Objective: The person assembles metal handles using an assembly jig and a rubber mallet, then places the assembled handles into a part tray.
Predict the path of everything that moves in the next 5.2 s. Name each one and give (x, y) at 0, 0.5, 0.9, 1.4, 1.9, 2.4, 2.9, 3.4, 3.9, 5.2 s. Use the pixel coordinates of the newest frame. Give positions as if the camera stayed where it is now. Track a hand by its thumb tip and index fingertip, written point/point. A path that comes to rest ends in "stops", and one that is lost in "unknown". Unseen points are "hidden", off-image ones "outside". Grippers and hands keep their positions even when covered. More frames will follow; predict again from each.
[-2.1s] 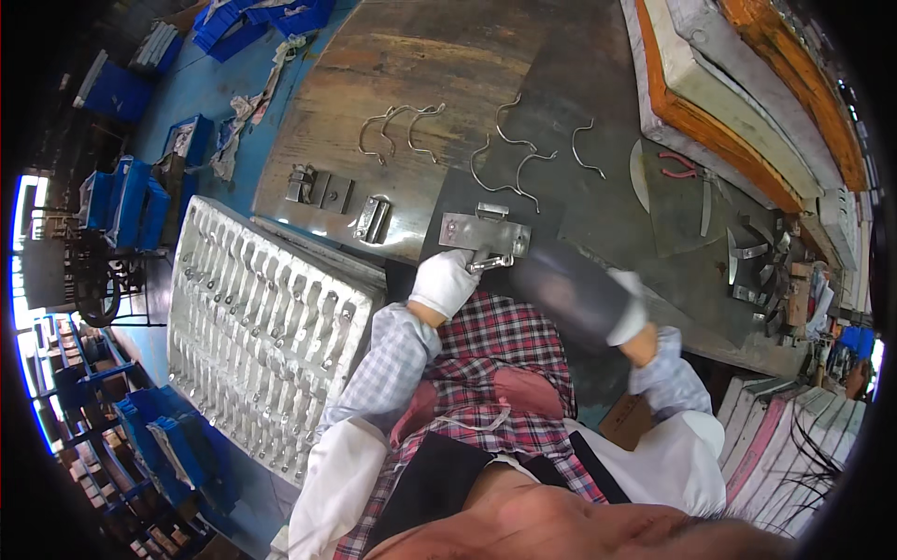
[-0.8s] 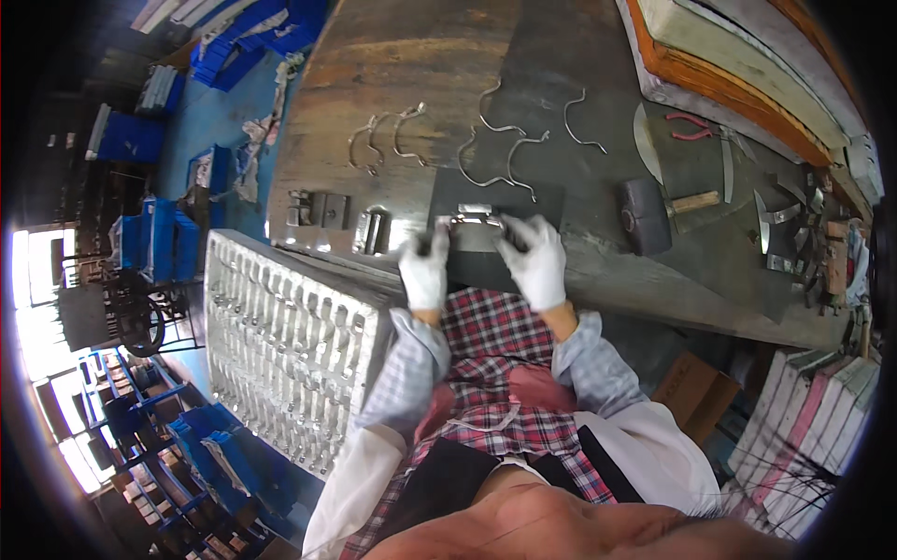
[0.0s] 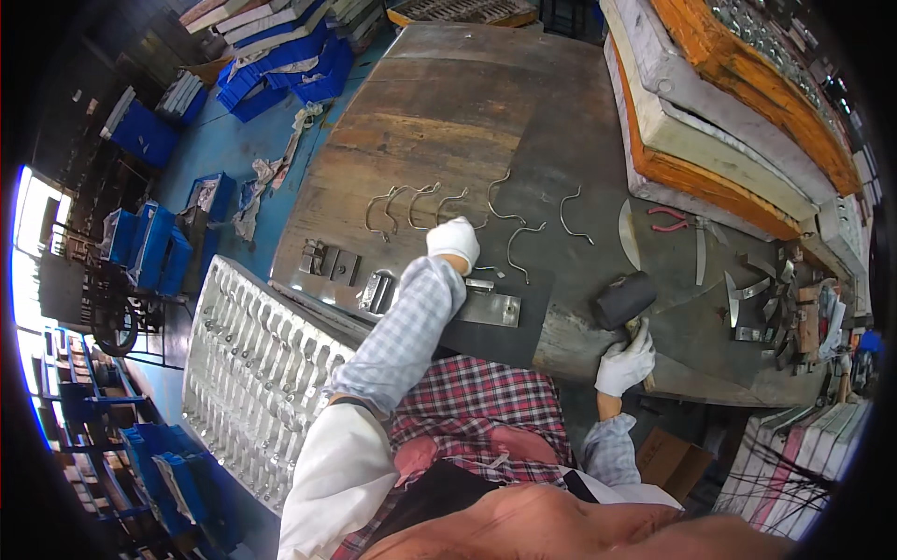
black rubber mallet with wooden handle: (628, 308) (598, 287) (607, 331) (632, 299) (632, 299) (632, 299) (623, 315) (619, 292) (601, 317) (613, 301)
curved metal handle: (474, 227) (472, 338) (472, 336) (475, 297) (482, 296) (435, 305) (447, 250) (459, 200) stops
curved metal handle: (492, 200) (492, 200) (492, 200) (492, 200) (492, 200) (492, 200) (489, 203) (447, 346) (465, 327) (477, 296)
left hand: (471, 238)/(458, 232) (468, 319)/(455, 322) (473, 335)/(465, 329) (453, 298)/(446, 290) (449, 295)/(441, 295) (436, 292)/(440, 291) (476, 204)/(480, 191) (461, 310)/(447, 318) (472, 332)/(464, 327) (449, 296)/(447, 288)
right hand: (626, 342)/(650, 318) (598, 314)/(603, 306) (613, 340)/(618, 327) (496, 319)/(500, 310) (516, 313)/(518, 305) (503, 333)/(490, 323) (629, 342)/(645, 316) (613, 321)/(619, 314) (621, 338)/(618, 325) (637, 284)/(627, 268)

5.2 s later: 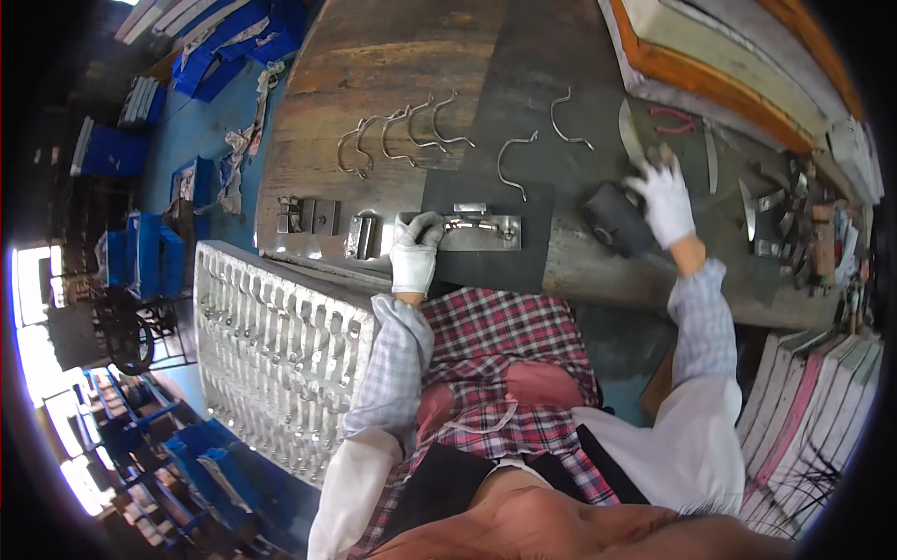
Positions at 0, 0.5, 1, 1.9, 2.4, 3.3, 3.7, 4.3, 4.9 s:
black rubber mallet with wooden handle: (624, 214) (627, 230) (607, 200) (617, 205) (607, 208) (579, 189) (609, 241) (626, 219) (626, 219)
curved metal handle: (471, 224) (476, 228) (472, 221) (429, 243) (484, 119) stops
curved metal handle: (500, 160) (500, 160) (500, 160) (500, 160) (500, 160) (487, 267) (469, 267) (480, 230) (470, 226)
left hand: (441, 228)/(437, 219) (445, 228)/(442, 220) (437, 228)/(429, 227) (425, 230)/(429, 231) (464, 133)/(444, 126) (474, 258)/(474, 256) (476, 260)/(466, 264) (445, 234)/(437, 230) (438, 226)/(428, 233)
right hand: (649, 194)/(636, 177) (582, 270)/(576, 286) (596, 229)/(602, 209) (513, 266)/(500, 255) (618, 242)/(638, 221) (576, 216)/(573, 234) (624, 260)/(627, 245) (515, 237)/(515, 222) (518, 239)/(520, 224)

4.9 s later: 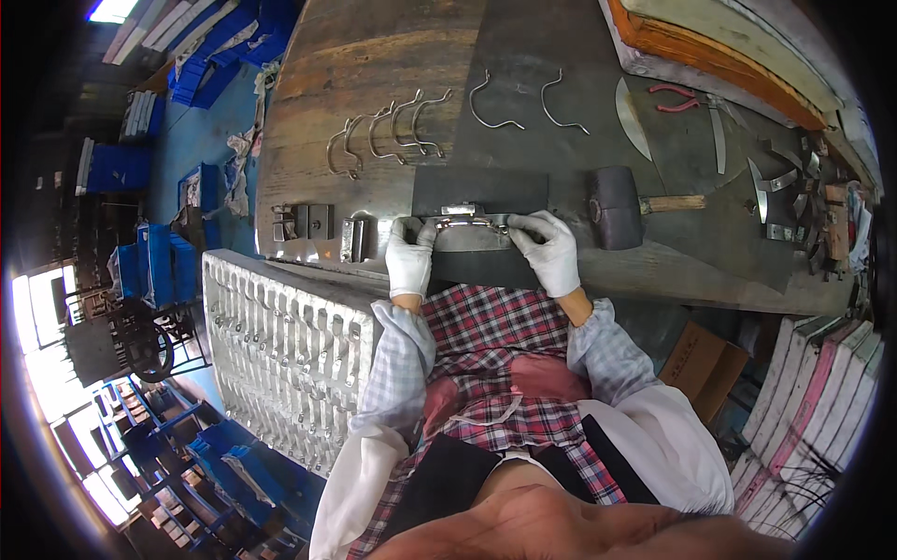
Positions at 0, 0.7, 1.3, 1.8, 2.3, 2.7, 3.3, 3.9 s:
black rubber mallet with wooden handle: (626, 207) (600, 209) (633, 211) (633, 211) (633, 211) (633, 211) (627, 216) (591, 194)
curved metal handle: (467, 220) (488, 263) (453, 253) (477, 222) (464, 215) (417, 121) (426, 120) (436, 119)
curved metal handle: (545, 104) (545, 104) (545, 104) (545, 104) (545, 104) (545, 104) (545, 122) (470, 260)
left hand: (434, 221)/(425, 229) (478, 264)/(475, 260) (466, 252)/(484, 268) (440, 227)/(432, 229) (432, 225)/(428, 231) (426, 110)/(417, 110) (536, 109)/(541, 104) (473, 248)/(468, 251)
right hand: (515, 231)/(517, 216) (608, 244)/(610, 227) (546, 276)/(540, 251) (524, 225)/(523, 212) (502, 234)/(500, 218) (502, 151)/(493, 131) (646, 234)/(654, 205) (574, 236)/(573, 230)

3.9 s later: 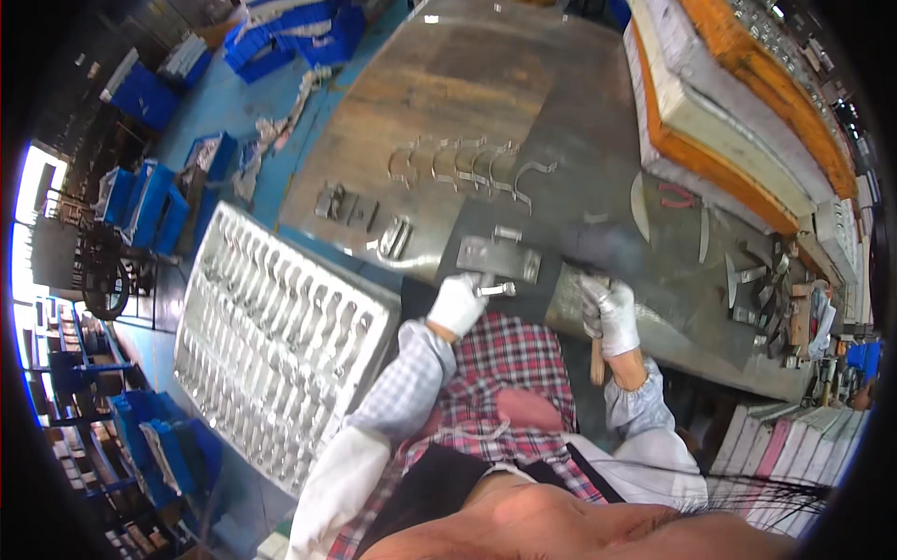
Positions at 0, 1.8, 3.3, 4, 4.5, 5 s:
black rubber mallet with wooden handle: (605, 259) (634, 280) (604, 249) (611, 265) stops
curved metal handle: (519, 179) (519, 179) (519, 179) (519, 179) (519, 179) (487, 165)
curved metal handle: (495, 290) (505, 252) (503, 257) (507, 258) (502, 249) (407, 157)
left hand: (495, 283)/(486, 287) (466, 257)/(462, 253) (469, 257)/(460, 257) (467, 256)/(457, 257) (472, 251)/(463, 253) (407, 159)/(400, 149)
right hand: (587, 287)/(585, 285) (535, 280)/(537, 271) (594, 278)/(603, 259) (533, 281)/(538, 270) (522, 271)/(529, 250) (478, 189)/(487, 165)

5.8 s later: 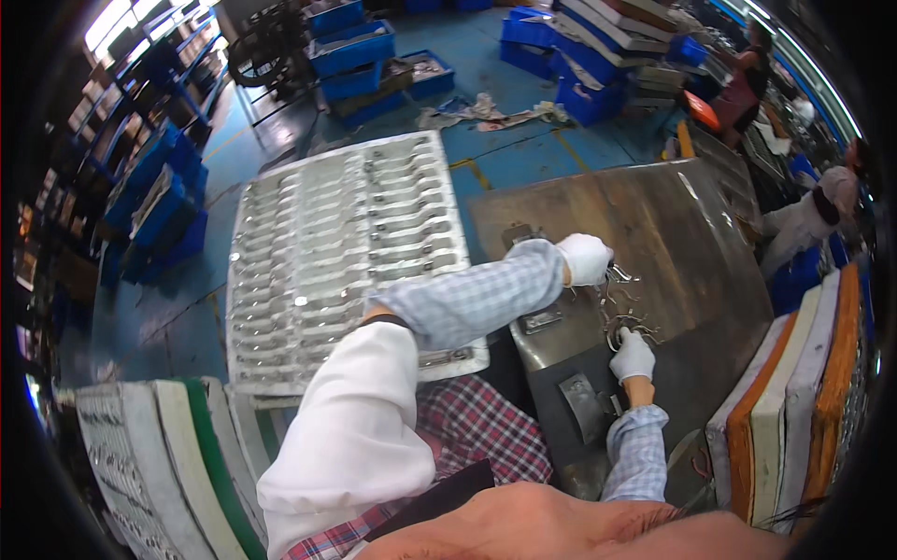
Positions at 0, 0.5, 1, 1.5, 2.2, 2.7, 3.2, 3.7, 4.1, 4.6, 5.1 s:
curved metal handle: (614, 272) (354, 250) (341, 254) hidden hidden hidden hidden hidden hidden hidden hidden
curved metal handle: (617, 293) (617, 293) (617, 293) (617, 293) (617, 293) (617, 293) (617, 293) (617, 293) (617, 302) (603, 293) (350, 233)
left hand: (593, 276)/(595, 268) (338, 251)/(333, 236) (334, 253)/(325, 244) (347, 273)/(345, 267) (333, 218)/(381, 234) (338, 195)/(337, 186) (334, 181)/(336, 174) (329, 186)/(334, 177) (317, 198)/(315, 174) (462, 294)/(468, 287) (339, 237)/(340, 230)
right hand: (624, 353)/(622, 336) (644, 332)/(634, 327) (600, 304)/(585, 294) (571, 296)/(558, 286) (386, 257)/(375, 255) (366, 213)/(356, 206) (456, 271)/(441, 257) (503, 329)/(494, 318) (624, 304)/(622, 296) (597, 305)/(601, 305) (485, 344)/(485, 326)

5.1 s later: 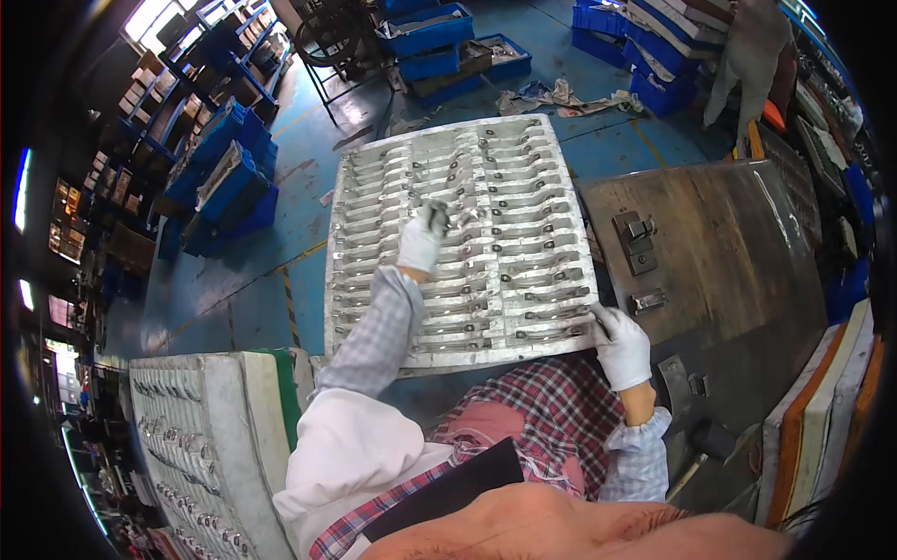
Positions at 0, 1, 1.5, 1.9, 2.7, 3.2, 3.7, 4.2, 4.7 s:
left hand: (446, 217)/(446, 211) (341, 336)/(340, 322) (351, 317)/(342, 312) (348, 316)/(337, 312) (335, 291)/(344, 289) (336, 287)/(348, 283) (331, 288)/(328, 285) (351, 281)/(356, 283) (358, 281)/(360, 281)
right hand: (593, 326)/(594, 309) (641, 367)/(642, 357) stops

